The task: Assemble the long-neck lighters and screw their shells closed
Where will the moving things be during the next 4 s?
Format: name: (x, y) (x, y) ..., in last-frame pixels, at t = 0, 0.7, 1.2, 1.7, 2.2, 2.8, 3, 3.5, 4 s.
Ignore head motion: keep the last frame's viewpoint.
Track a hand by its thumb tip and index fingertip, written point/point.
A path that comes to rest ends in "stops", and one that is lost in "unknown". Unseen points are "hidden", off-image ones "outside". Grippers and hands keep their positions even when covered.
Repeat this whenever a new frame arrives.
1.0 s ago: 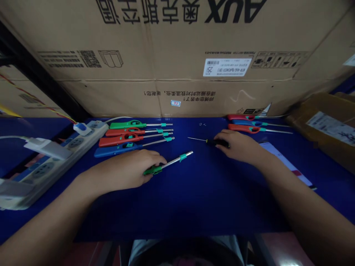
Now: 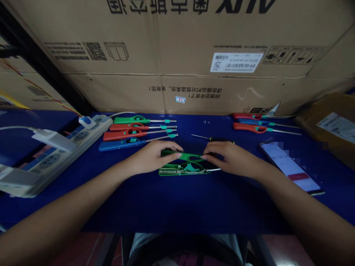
green lighter body shell: (182, 171) (189, 170) (190, 164) (190, 159) (189, 160) (191, 164) stops
green lighter cover shell: (184, 157) (190, 150) (188, 143) stops
clear lighter gas tank: (169, 171) (176, 169) (180, 163) hidden hidden hidden hidden hidden hidden
teal lighter trigger: (190, 168) (197, 168) (201, 163) hidden hidden hidden hidden hidden hidden
left hand: (181, 157)/(184, 152) (181, 175)/(181, 168) (182, 167)/(186, 159) (182, 164)/(186, 154) (183, 165)/(187, 156) (179, 166)/(184, 161) (179, 166)/(184, 160) (182, 167)/(185, 160) (182, 166)/(185, 165)
right hand: (203, 158)/(206, 160) (204, 152)/(203, 149) (211, 169)/(213, 166) (205, 160)/(200, 154) (201, 161)/(200, 158) (202, 170)/(196, 156) (202, 167)/(195, 159) (202, 163)/(195, 158) (205, 169)/(199, 161)

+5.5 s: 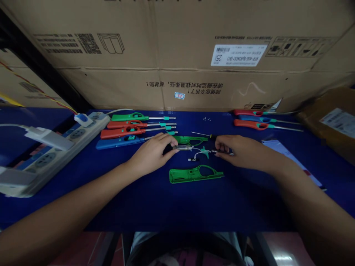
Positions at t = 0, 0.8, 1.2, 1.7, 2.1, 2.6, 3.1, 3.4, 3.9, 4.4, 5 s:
metal lighter neck with wires: (225, 153) (222, 154) (227, 157) (234, 161) (234, 161) (219, 149) (212, 155) (211, 157) hidden hidden hidden
clear lighter gas tank: (182, 148) (180, 152) (179, 151) (178, 153) (178, 154) (178, 148) (177, 157) (179, 158) (182, 159) stops
teal lighter trigger: (205, 151) (204, 151) (203, 151) (211, 148) (214, 146) hidden hidden hidden hidden hidden hidden
left hand: (177, 150)/(177, 147) (179, 154)/(181, 150) (180, 153)/(184, 150) (179, 156)/(183, 150) (180, 155)/(184, 153) (181, 150)/(187, 146) (179, 160)/(187, 157) (184, 160)/(190, 157) (186, 161)/(193, 159) (185, 163)/(192, 161) (185, 163)/(192, 162)
right hand: (219, 153)/(219, 152) (216, 153)/(217, 153) (206, 153)/(209, 152) (218, 144)/(218, 147) (220, 145)/(219, 147) (211, 145)/(211, 146) (210, 156)/(206, 155) (200, 159)/(197, 157) (197, 160)/(196, 162) (198, 162)/(198, 165) (199, 162)/(198, 167)

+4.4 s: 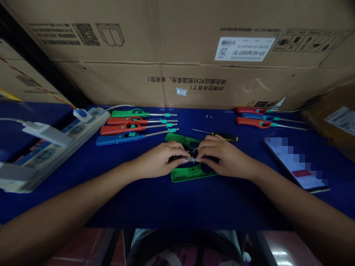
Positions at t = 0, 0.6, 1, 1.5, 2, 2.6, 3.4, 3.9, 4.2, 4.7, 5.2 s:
green lighter body shell: (194, 174) (194, 174) (194, 174) (194, 174) (193, 166) (192, 165) (191, 166) (187, 165) (186, 164) (186, 165) (190, 166)
metal lighter neck with wires: hidden hidden (200, 154) (220, 154) (229, 154) (223, 157) (204, 165) (201, 166) stops
clear lighter gas tank: (184, 158) (184, 159) (180, 154) (171, 149) (171, 149) (172, 149) hidden hidden hidden hidden hidden
left hand: (187, 160)/(193, 159) (187, 161)/(193, 160) (182, 156)/(188, 155) (171, 152)/(177, 147) (180, 172)/(182, 165) (188, 159)/(187, 149) (193, 156)/(193, 159) (183, 171)/(188, 158) (185, 170)/(189, 161) (187, 171)/(191, 160) (189, 171)/(194, 162)
right hand: (199, 160)/(199, 163) (200, 160)/(200, 165) (203, 158)/(201, 162) (216, 152)/(218, 152) (220, 154)/(219, 155) (215, 159)/(215, 158) (199, 159)/(195, 154) (198, 161)/(193, 162) (198, 164)/(192, 164) (199, 164)/(196, 170) (200, 164)/(195, 165)

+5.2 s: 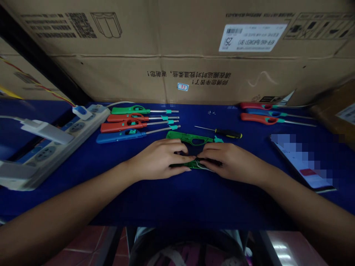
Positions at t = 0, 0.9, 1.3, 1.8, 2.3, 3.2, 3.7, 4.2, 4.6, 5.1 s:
green lighter body shell: (192, 164) (195, 162) (194, 159) (193, 155) (193, 155) (193, 155) (193, 154) (192, 155) (194, 157) (195, 162)
metal lighter neck with wires: (204, 166) (216, 167) (230, 161) (231, 153) (230, 152) (229, 153) (230, 155) (223, 155) (219, 159) (213, 168)
left hand: (191, 169)/(196, 160) (188, 168)/(194, 160) (185, 164)/(191, 159) (184, 161)/(189, 154) (184, 161)/(188, 155) (183, 161)/(188, 155) (183, 161)/(188, 153) (183, 160)/(188, 154) (184, 162)/(189, 156) (191, 170)/(190, 164)
right hand: (202, 162)/(197, 163) (214, 166)/(214, 164) (223, 162)/(220, 166) (220, 153)/(212, 156) (219, 152)/(210, 154) (218, 153)/(214, 157) (218, 159)/(206, 152) (212, 153)/(211, 158) (211, 157)/(214, 159) (210, 166)/(208, 166)

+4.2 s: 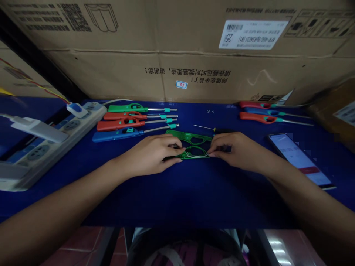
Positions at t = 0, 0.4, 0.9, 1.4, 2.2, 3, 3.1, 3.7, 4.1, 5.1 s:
green lighter body shell: (191, 154) (192, 156) (193, 162) (191, 160) (191, 161) (192, 163) (193, 163) (194, 166) (194, 168) (193, 169)
metal lighter neck with wires: (222, 154) (218, 158) (212, 167) (217, 165) hidden hidden hidden hidden hidden (219, 175)
left hand: (181, 159)/(186, 153) (183, 161)/(188, 155) (189, 169)/(188, 163) (185, 165)/(186, 167) (186, 167)/(186, 168) (187, 170)/(190, 171) (188, 170)/(188, 172) (189, 168)/(192, 170) (191, 172)/(193, 172) (189, 173)/(193, 173)
right hand: (210, 152)/(210, 157) (210, 156)/(213, 158) (209, 165)/(206, 165) (201, 163)/(195, 164) (198, 167)/(198, 168) (204, 164)/(197, 170) (206, 164)/(199, 170) (203, 169)/(196, 172) (202, 173)/(197, 175) (206, 177)/(201, 181)

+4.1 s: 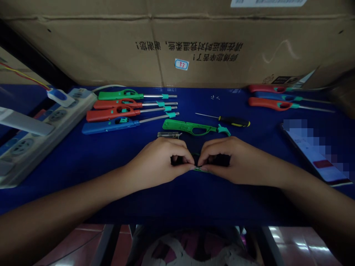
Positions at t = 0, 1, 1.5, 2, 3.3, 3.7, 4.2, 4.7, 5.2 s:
metal lighter neck with wires: hidden (225, 170) (238, 178) (254, 186) (250, 189) (255, 189) (254, 182) (252, 175) (251, 168)
left hand: (193, 166)/(195, 166) (191, 167)/(194, 168) (187, 166)/(186, 170) unknown
right hand: (205, 167)/(199, 170) (210, 173)/(204, 177) (205, 165)/(201, 167) (206, 167)/(200, 169) (206, 165)/(202, 170) (205, 165)/(202, 170) (209, 165)/(204, 169) (210, 161)/(205, 165) (223, 134)/(218, 128)

